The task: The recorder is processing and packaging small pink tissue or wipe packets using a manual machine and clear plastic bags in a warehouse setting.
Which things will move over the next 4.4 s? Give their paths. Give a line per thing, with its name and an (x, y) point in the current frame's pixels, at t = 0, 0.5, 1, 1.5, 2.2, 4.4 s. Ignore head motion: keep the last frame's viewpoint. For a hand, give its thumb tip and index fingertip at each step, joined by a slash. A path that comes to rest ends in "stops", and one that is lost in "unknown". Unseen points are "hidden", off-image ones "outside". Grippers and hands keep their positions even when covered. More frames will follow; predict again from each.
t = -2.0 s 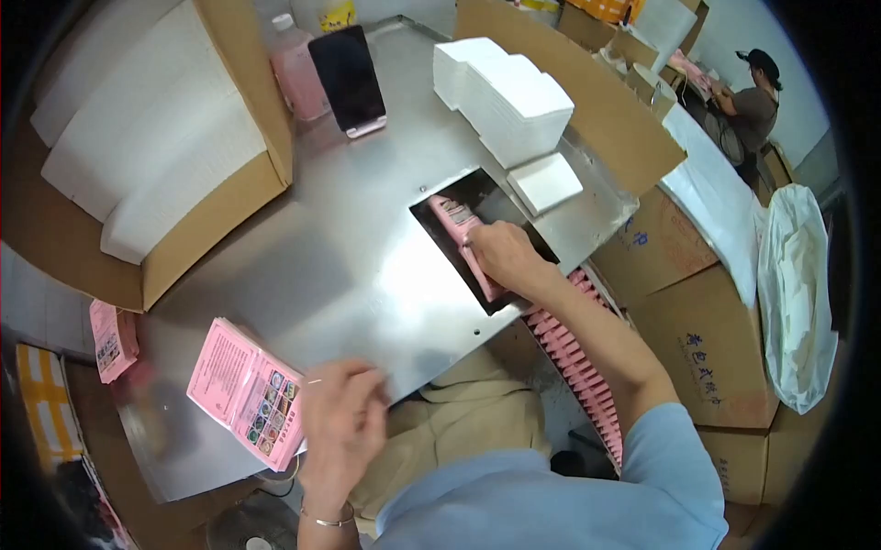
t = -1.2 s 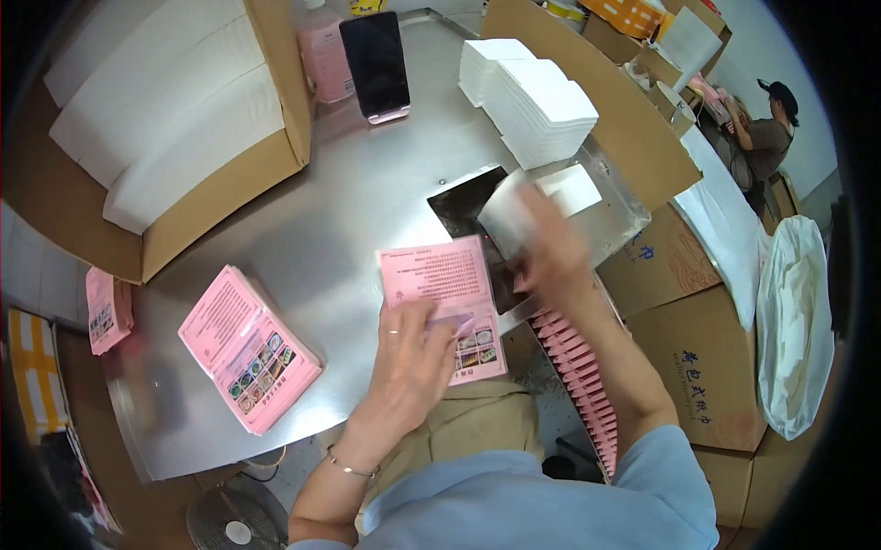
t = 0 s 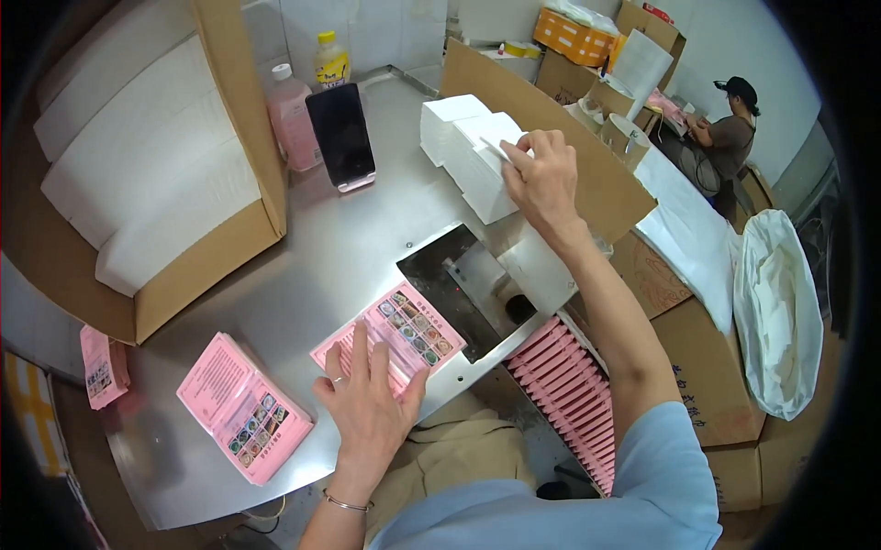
pink tissue pouch: (390, 344) (392, 342) (392, 305) (493, 288) hidden hidden
pink tissue pouch: (242, 407) (242, 407) (242, 407) (240, 404) (375, 354) (444, 289)
stack of white tissues: (498, 176) (498, 176) (498, 176) (503, 174) (530, 218) (530, 218)
left hand: (419, 372)/(378, 347) (420, 379)/(383, 348) (417, 381)/(398, 316) (234, 449)/(220, 430) (369, 387)/(368, 375) (386, 408)/(388, 358)
right hand: (510, 161)/(508, 146) (503, 170)/(502, 156) (405, 329)/(387, 308) (489, 191)/(506, 160) (525, 214)/(529, 212) (450, 290)/(446, 289)

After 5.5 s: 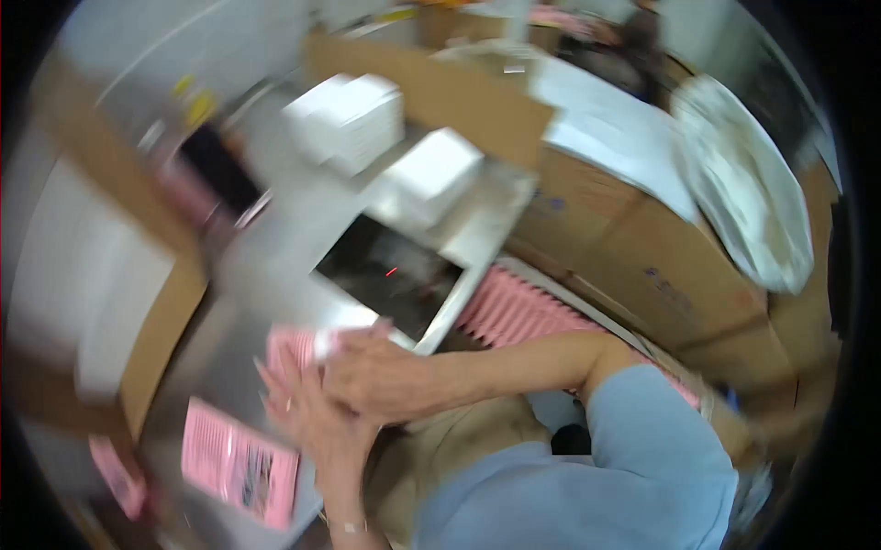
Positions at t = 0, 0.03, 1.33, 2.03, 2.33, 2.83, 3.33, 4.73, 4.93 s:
pink tissue pouch: (319, 355) (319, 370) (376, 293) (433, 278) hidden hidden hidden hidden hidden
pink tissue pouch: (240, 463) (240, 463) (240, 463) (345, 370) (369, 363) (366, 322) (356, 342) (389, 292) (414, 270)
folded white tissues: hidden hidden hidden (417, 172) (354, 278) hidden hidden hidden hidden
left hand: (372, 392)/(312, 352) (362, 397)/(308, 360) (331, 456)/(320, 433) (341, 398)/(334, 390) (377, 399)/(346, 369) (393, 365)/(342, 333) (382, 371)/(336, 358) (259, 488)/(243, 476) (254, 491)/(237, 479)
right hand: (358, 382)/(341, 367) (363, 393)/(346, 378) (399, 293)/(398, 290) (425, 187)/(421, 179) (395, 303)/(361, 285) (428, 229)/(410, 209) (447, 180)/(438, 164) (381, 274)/(380, 258) (414, 195)/(419, 184)

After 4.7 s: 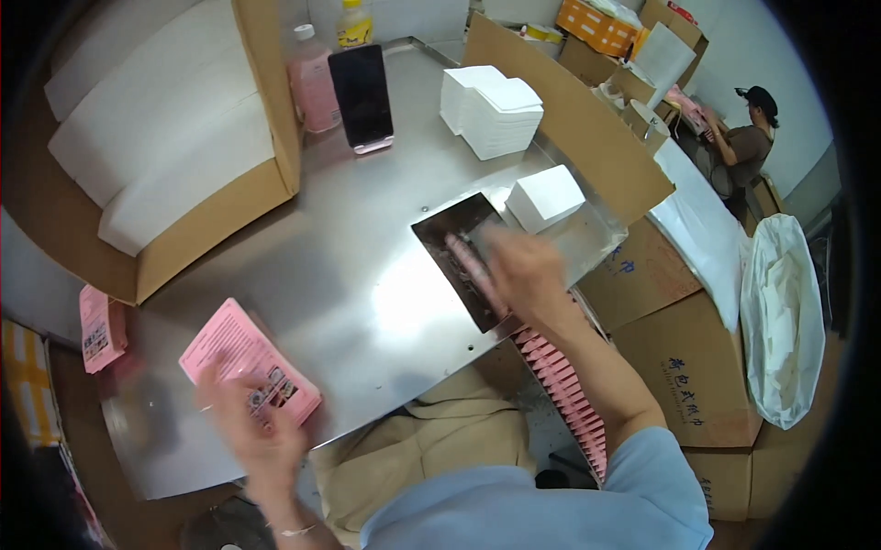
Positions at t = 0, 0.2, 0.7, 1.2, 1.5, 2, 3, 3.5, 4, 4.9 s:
pink tissue pouch: (476, 275) (507, 266) (507, 266) hidden hidden hidden hidden hidden hidden hidden
pink tissue pouch: (248, 368) (251, 377) (421, 315) (404, 301) (420, 327) (420, 278) (528, 296) hidden hidden hidden
pink tissue pouch: hidden hidden (252, 381) (252, 381) (252, 381) (252, 381) (431, 323) (394, 322) (428, 315) (434, 328)
folded white tissues: hidden (550, 189) (417, 372) (402, 315) hidden hidden hidden hidden hidden hidden
folded white tissues: hidden hidden hidden hidden hidden hidden (548, 193) (397, 313) hidden hidden
left hand: (269, 401)/(261, 381) (249, 401)/(238, 381) (412, 381)/(395, 322) (425, 338)/(395, 301) (428, 353)/(396, 318) (423, 355)/(415, 288) (413, 355)/(422, 330) (416, 355)/(387, 301) (435, 354)/(404, 320) (430, 363)/(413, 323)
right hand: (485, 254)/(489, 240) (537, 202)/(545, 195) (432, 390)/(413, 363) (530, 209)/(541, 199) (544, 212)/(541, 191) (418, 280)/(410, 264) (549, 214)/(551, 183) (407, 343)/(399, 325) (536, 214)/(536, 206) (528, 216)/(532, 203)

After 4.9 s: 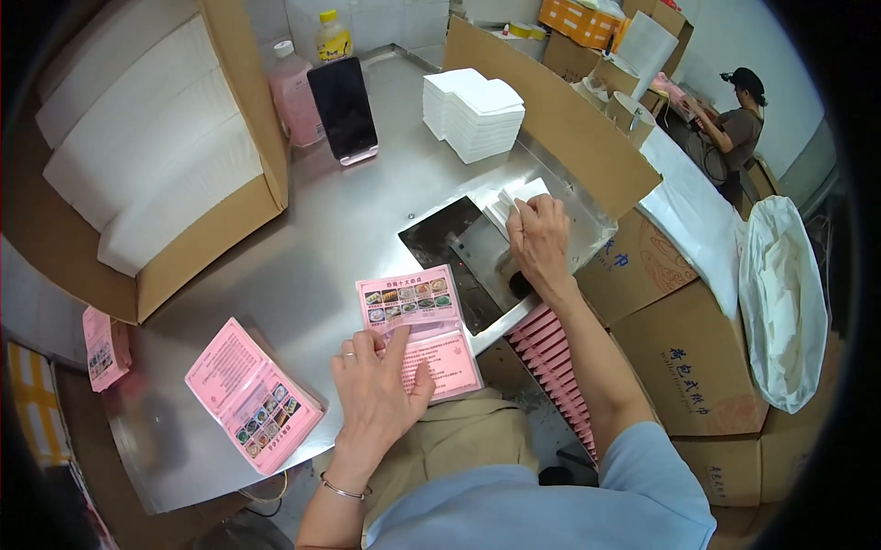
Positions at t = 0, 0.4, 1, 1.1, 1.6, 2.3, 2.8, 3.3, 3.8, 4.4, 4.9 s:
pink tissue pouch: (417, 334) (405, 326) (506, 267) (506, 267) (506, 267) hidden hidden hidden hidden hidden hidden
pink tissue pouch: (253, 395) (253, 395) (253, 395) (252, 394) (310, 344) (395, 317) (378, 334) (409, 328) (413, 333) (404, 326) (400, 321)
stack of white tissues: (518, 208) (518, 208) (518, 208) (518, 208) (518, 208) (518, 208) (499, 230) hidden hidden hidden hidden
double stack of white tissues: (474, 114) (474, 114) (474, 114) (474, 114) (474, 114) (474, 114) (474, 114) (474, 114) (487, 143) (529, 184) (527, 182)
folded white tissues: (513, 201) (415, 368) hidden hidden hidden hidden hidden hidden hidden hidden hidden
folded white tissues: hidden hidden hidden hidden (519, 205) (407, 318) hidden hidden hidden hidden hidden
left hand: (421, 368)/(402, 330) (397, 378)/(376, 314) (264, 438)/(253, 414) (237, 439)/(219, 414) (310, 386)/(310, 371) (420, 374)/(381, 318) (433, 361)/(384, 318) (421, 355)/(388, 321) (427, 362)/(395, 332) (408, 346)/(385, 324) (423, 343)/(385, 319)
right hand: (512, 217)/(515, 205) (427, 398)/(399, 386) (531, 217)/(532, 215) (562, 193)/(566, 193) (513, 221)/(523, 223) (417, 348)/(406, 319) (502, 250)/(512, 229) (480, 110)/(480, 103) (451, 97)/(465, 110) (564, 152)/(569, 147) (535, 198)/(544, 198)

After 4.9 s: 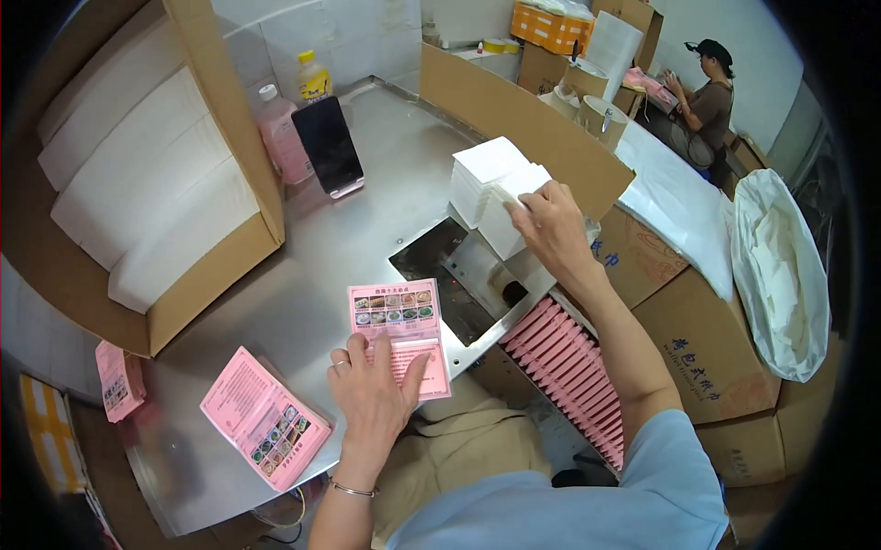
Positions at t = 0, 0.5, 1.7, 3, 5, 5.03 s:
pink tissue pouch: (398, 340) (402, 343) (434, 290) hidden hidden hidden
pink tissue pouch: (264, 418) (264, 418) (264, 418) (398, 319) (501, 304) (501, 304)
pink tissue pouch: hidden hidden hidden (256, 399) (397, 345) (398, 347)
folded white tissues: (520, 190) (507, 178) hidden hidden hidden hidden
left hand: (421, 358)/(384, 339) (420, 361)/(390, 344) (398, 405)/(390, 369) (434, 380)/(384, 320) (402, 372)/(401, 360) (401, 373)/(400, 361)
right hand: (514, 210)/(524, 209) (519, 190)/(514, 175) (434, 289)/(424, 272) (397, 355)/(386, 342) (517, 219)/(519, 209) (518, 219)/(519, 208)

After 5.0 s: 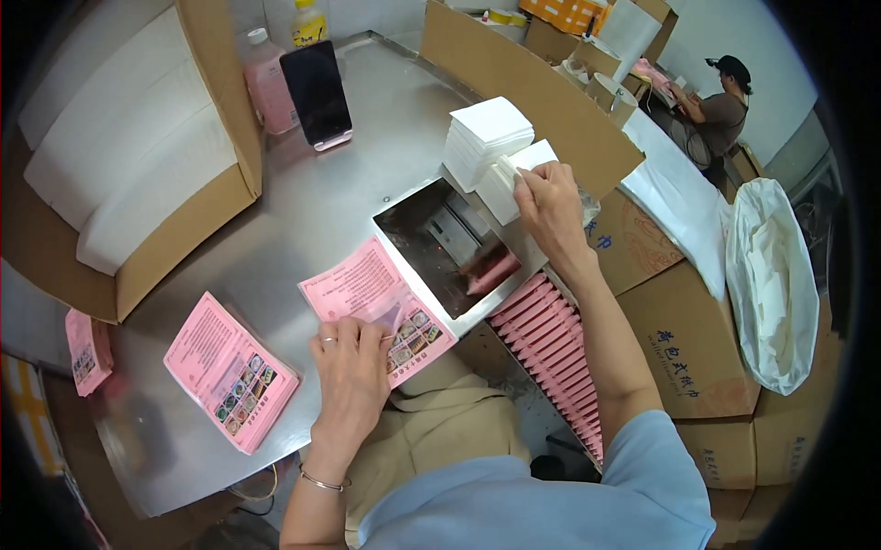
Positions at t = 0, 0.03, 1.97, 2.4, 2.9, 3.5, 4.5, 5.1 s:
pink tissue pouch: (377, 313) (378, 315) (390, 317) (435, 259) (476, 247) hidden hidden hidden
pink tissue pouch: (231, 371) (231, 371) (231, 371) (231, 371) (238, 368) (392, 314) (399, 306) (390, 300)
folded white tissues: hidden hidden hidden hidden (515, 175) (394, 355) hidden hidden
folded white tissues: hidden hidden hidden hidden hidden hidden (515, 179) (394, 332)
left hand: (382, 343)/(382, 330) (381, 344)/(381, 332) (393, 362)/(380, 316) (351, 389)/(352, 359) (217, 394)/(213, 385) (399, 371)/(384, 321) (428, 343)/(385, 310) (397, 359)/(378, 294)
right hand: (516, 188)/(519, 178) (517, 189)/(519, 177) (443, 346)/(420, 326) (442, 259)/(451, 265) (508, 193)/(515, 188) (422, 378)/(399, 356) (507, 196)/(510, 187) (407, 360)/(386, 341)

